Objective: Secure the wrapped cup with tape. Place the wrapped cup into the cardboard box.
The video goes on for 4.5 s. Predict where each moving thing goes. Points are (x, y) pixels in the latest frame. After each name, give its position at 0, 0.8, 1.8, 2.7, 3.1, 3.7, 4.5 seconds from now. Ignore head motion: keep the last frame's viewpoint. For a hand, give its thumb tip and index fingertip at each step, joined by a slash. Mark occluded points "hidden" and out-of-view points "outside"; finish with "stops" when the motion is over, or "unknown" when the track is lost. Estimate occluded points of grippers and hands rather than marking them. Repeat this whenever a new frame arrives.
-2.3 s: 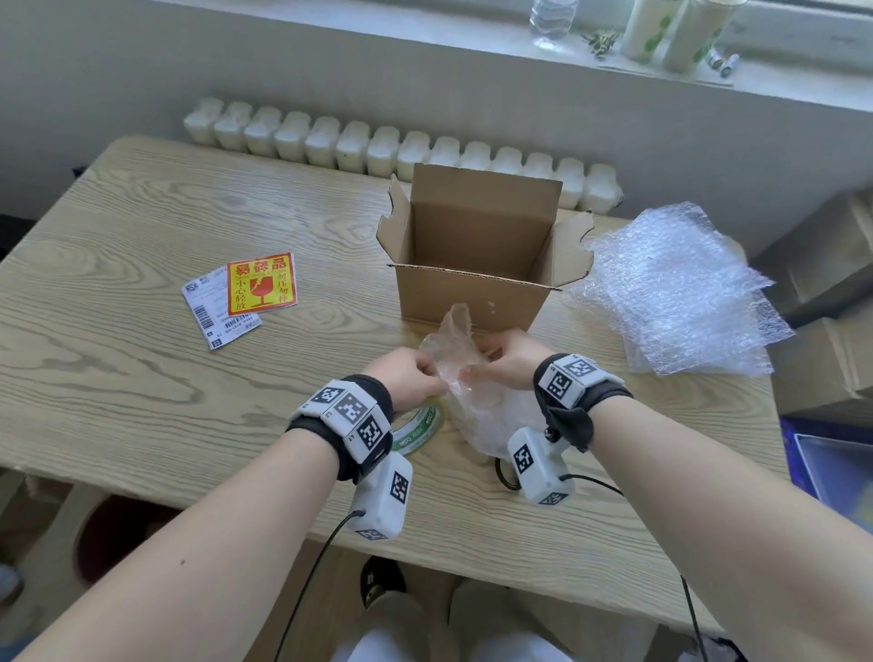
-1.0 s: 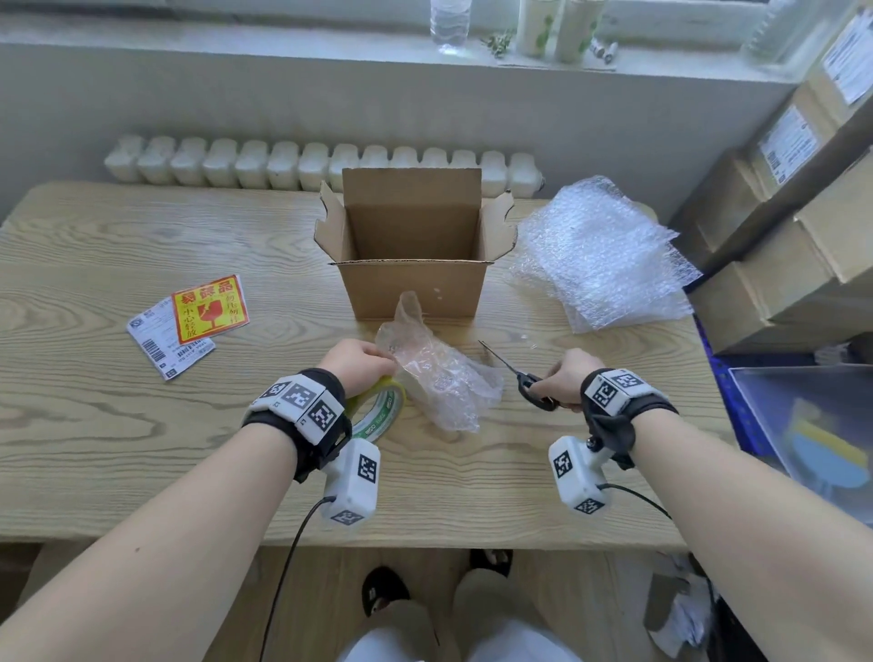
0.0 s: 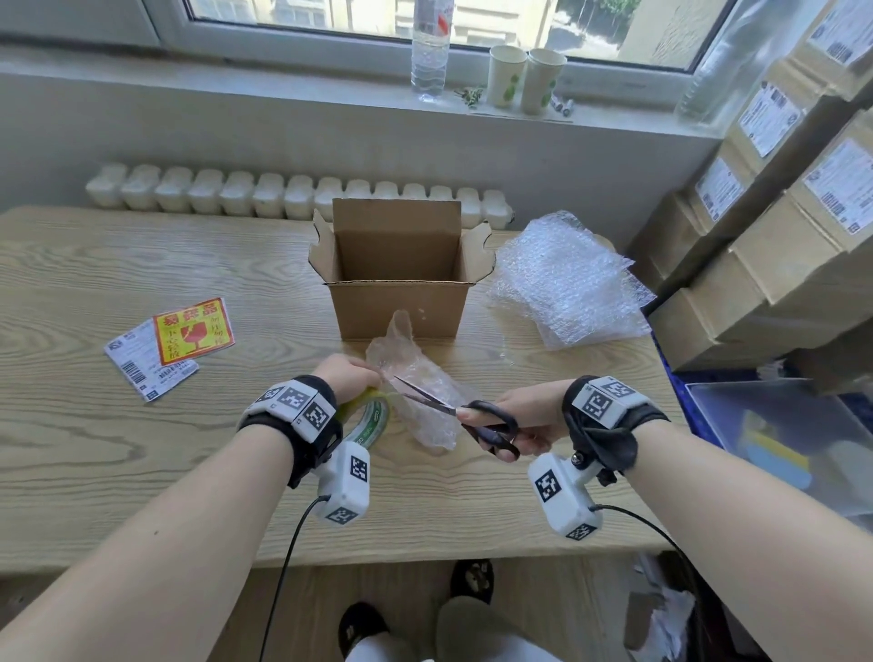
bubble-wrapped cup: (416, 385) (416, 385) (416, 385) (403, 381) (389, 407) (402, 445) (407, 286)
roll of clear tape: (366, 418) (364, 414) (332, 404) (308, 411) stops
black-handled scissors: (464, 415) (434, 402) (470, 346) (472, 373) stops
left hand: (381, 376)/(384, 373) (378, 374)/(363, 375) (340, 366)/(341, 367) (346, 358)/(341, 349) (378, 368)/(358, 364) (379, 420)/(344, 400) (374, 257)/(364, 258)
right hand: (452, 409)/(492, 442) (423, 395)/(456, 438) (453, 347)/(485, 375) (381, 389)/(407, 380) (391, 418)/(391, 383) (417, 456)/(438, 426) (432, 269)/(440, 263)

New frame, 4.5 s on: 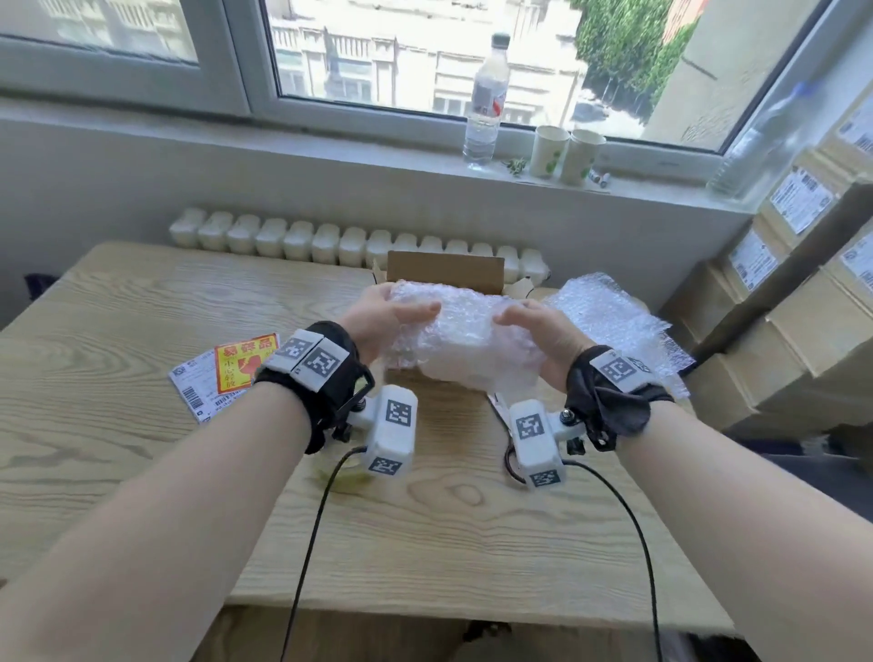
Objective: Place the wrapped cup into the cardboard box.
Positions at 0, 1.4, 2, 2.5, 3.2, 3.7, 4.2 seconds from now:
bubble-wrapped cup: (460, 337) (444, 327) (439, 348) (442, 353) (440, 355) (440, 336) (453, 330)
left hand: (439, 310)/(427, 310) (410, 340)/(408, 335) (411, 350)/(410, 360) (423, 353)/(430, 340) (428, 354)/(433, 333) (432, 359)/(431, 317) (444, 319)/(443, 307)
right hand: (489, 324)/(496, 318) (464, 349)/(464, 326) (460, 362)/(461, 355) (474, 363)/(475, 364) (465, 373)/(469, 371) (451, 324)/(464, 329) (464, 310)/(473, 314)

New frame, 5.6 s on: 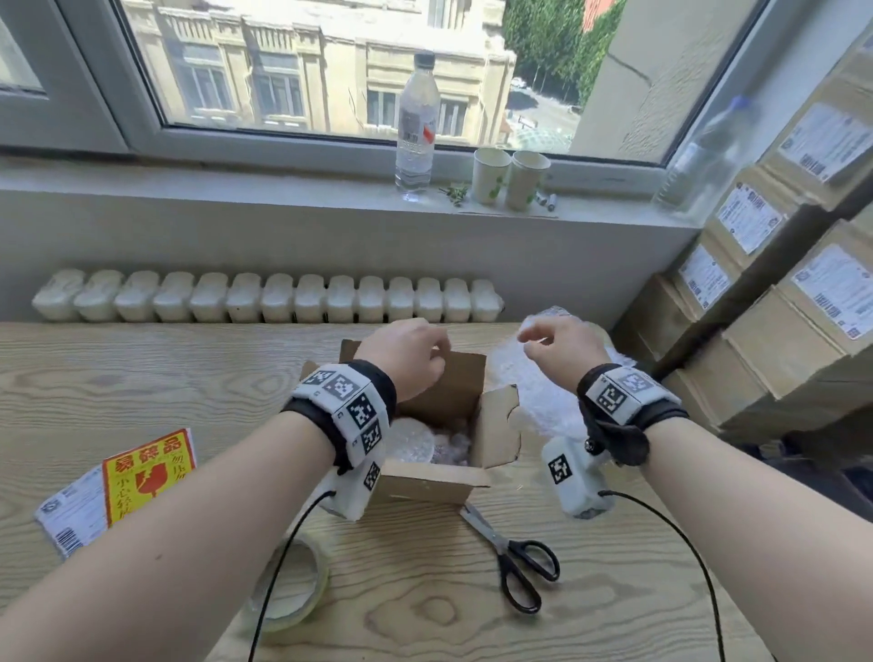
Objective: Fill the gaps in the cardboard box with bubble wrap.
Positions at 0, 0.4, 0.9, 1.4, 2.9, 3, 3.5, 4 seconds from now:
bubble wrap sheet: (548, 385) (548, 385) (548, 385) (591, 407) (425, 362) (414, 381) (387, 416) (407, 428)
left hand: (442, 349)/(449, 343) (564, 342)/(565, 325) (568, 405)/(555, 387) (574, 386)/(556, 352) (381, 298)/(361, 319) (364, 327)/(350, 346) (349, 383)/(348, 338) (381, 450)/(392, 406)
right hand: (529, 343)/(515, 339) (621, 367)/(610, 354) (598, 421)/(599, 400) (626, 396)/(626, 397) (519, 298)/(489, 299) (499, 322)/(476, 326) (431, 437)/(423, 409) (428, 445)/(427, 416)

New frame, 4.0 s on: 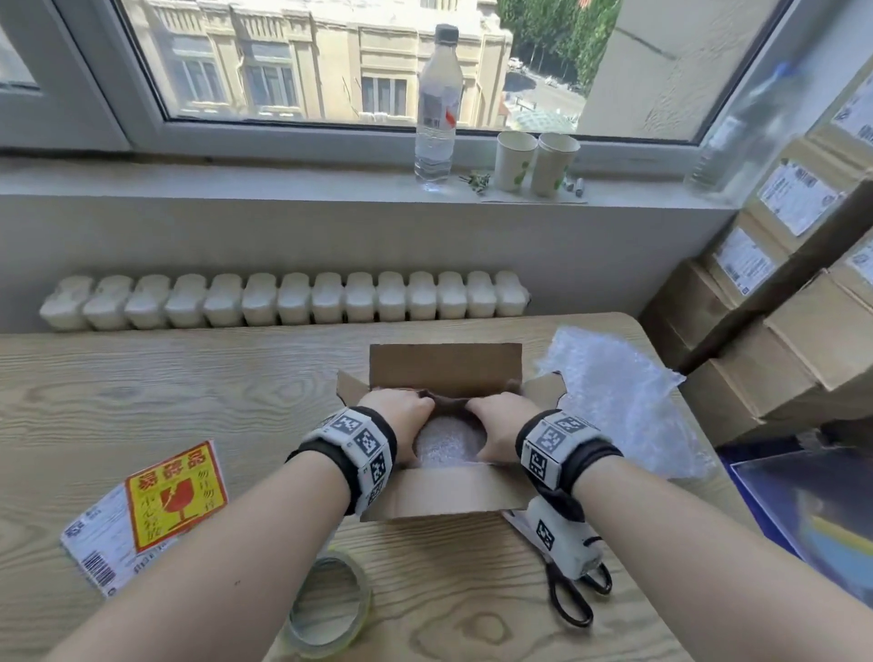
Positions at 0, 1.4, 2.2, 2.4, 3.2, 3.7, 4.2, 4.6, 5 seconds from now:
bubble wrap sheet: (622, 399) (622, 399) (622, 399) (622, 399) (622, 399) (622, 399) (663, 394) (686, 335) (649, 277)
left hand: (421, 461)/(427, 412) (436, 470)/(425, 426) (400, 434)/(403, 423) (437, 411)/(432, 394) (641, 382)/(633, 358) (641, 408)/(614, 386) (658, 362)/(644, 356) (702, 295)/(675, 315) (601, 277)/(539, 263)
right hand: (471, 454)/(465, 421) (454, 472)/(447, 432) (466, 458)/(455, 437) (473, 424)/(461, 409) (712, 394)/(686, 386) (688, 397)/(658, 373) (690, 328)/(696, 327) (719, 303)/(717, 277) (732, 258)/(732, 260)

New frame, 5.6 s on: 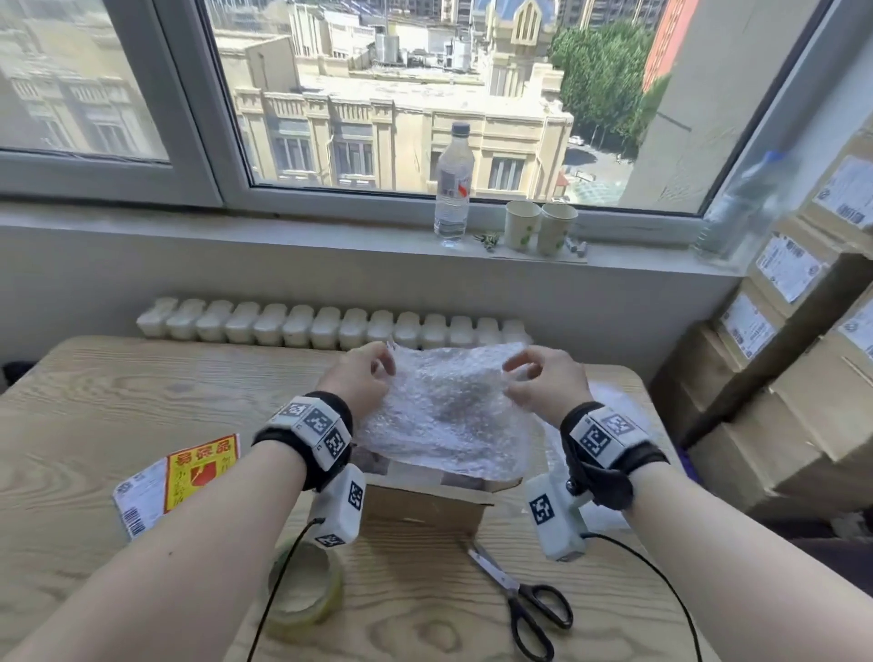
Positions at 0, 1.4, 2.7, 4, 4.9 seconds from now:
open cardboard box: (426, 478) (426, 478) (399, 474) (414, 455) (414, 455)
bubble wrap sheet: (447, 410) (422, 460) (411, 461) (419, 469) (417, 475)
left hand: (377, 376)/(393, 372) (388, 462)/(407, 435) (392, 482)/(411, 418) (386, 487)/(397, 442) (391, 482)/(402, 450)
right hand: (510, 389)/(503, 371) (437, 483)/(444, 455) (416, 512)/(426, 407) (455, 492)/(450, 462) (442, 493)/(442, 471)

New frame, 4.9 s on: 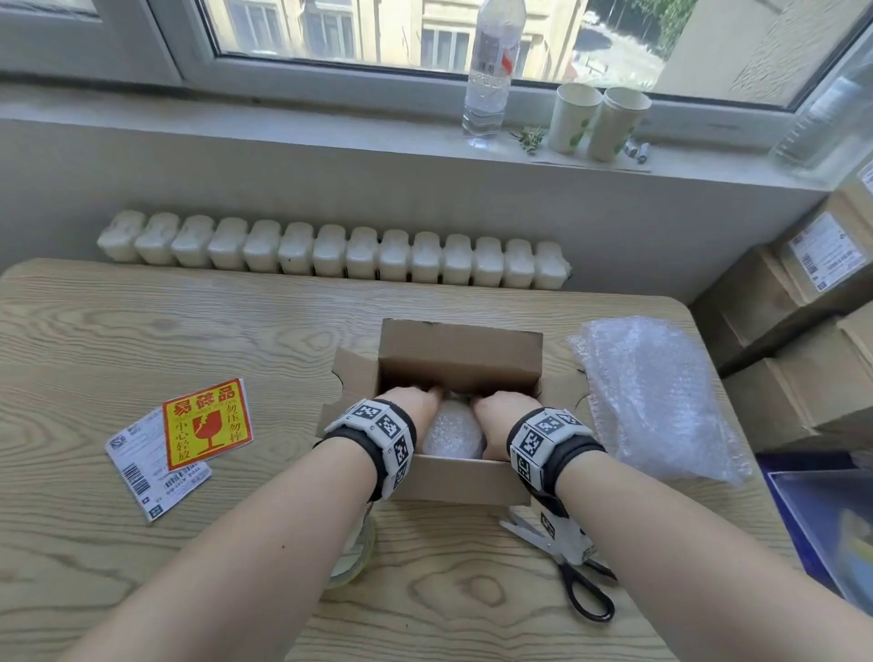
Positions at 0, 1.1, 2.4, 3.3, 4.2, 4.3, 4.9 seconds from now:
bubble wrap sheet: (657, 396) (657, 396) (689, 399) (623, 312) (485, 280) (481, 283) (487, 298)
left hand: (425, 437)/(433, 399) (655, 382)/(663, 343) (682, 382)/(680, 346) (557, 181)/(583, 236) (401, 233)/(397, 254) (401, 240)/(392, 262) (402, 259)/(391, 279)
right hand: (483, 448)/(480, 422) (731, 398)/(708, 381) (725, 356)/(708, 355) (699, 307)/(696, 310) (596, 307)/(577, 311) (570, 319)/(567, 308) (574, 317)/(573, 303)

